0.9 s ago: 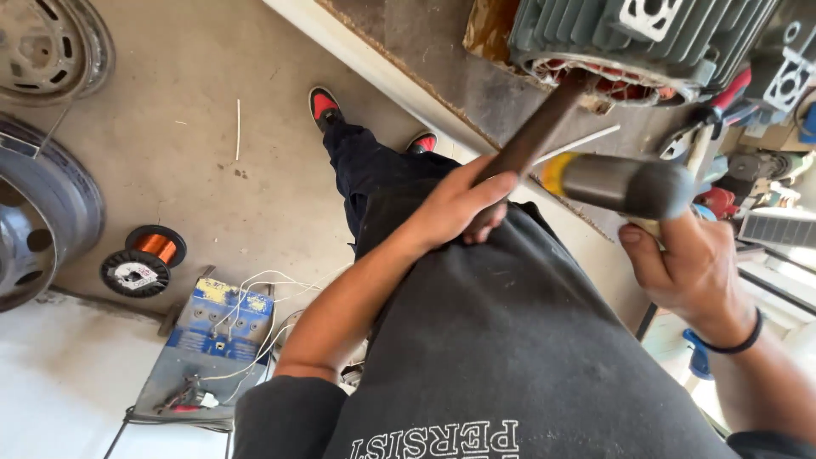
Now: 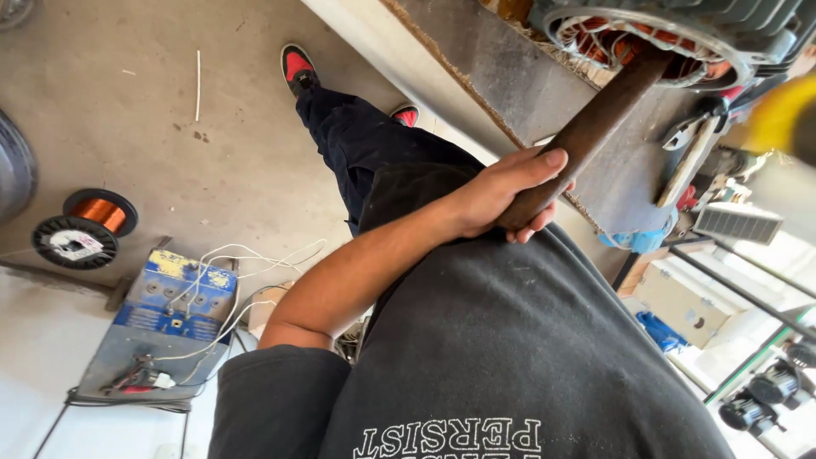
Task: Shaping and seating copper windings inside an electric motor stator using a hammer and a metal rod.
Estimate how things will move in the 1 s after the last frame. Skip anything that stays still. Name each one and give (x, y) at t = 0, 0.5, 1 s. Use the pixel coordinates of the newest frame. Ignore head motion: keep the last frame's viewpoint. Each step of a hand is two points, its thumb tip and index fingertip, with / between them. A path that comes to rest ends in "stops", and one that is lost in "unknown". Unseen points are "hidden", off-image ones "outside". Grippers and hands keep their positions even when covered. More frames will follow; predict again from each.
dark brown rod: (587, 135) (609, 132) (609, 145)
left hand: (559, 154)/(571, 177) (579, 154)/(591, 178) (600, 157)/(609, 176)

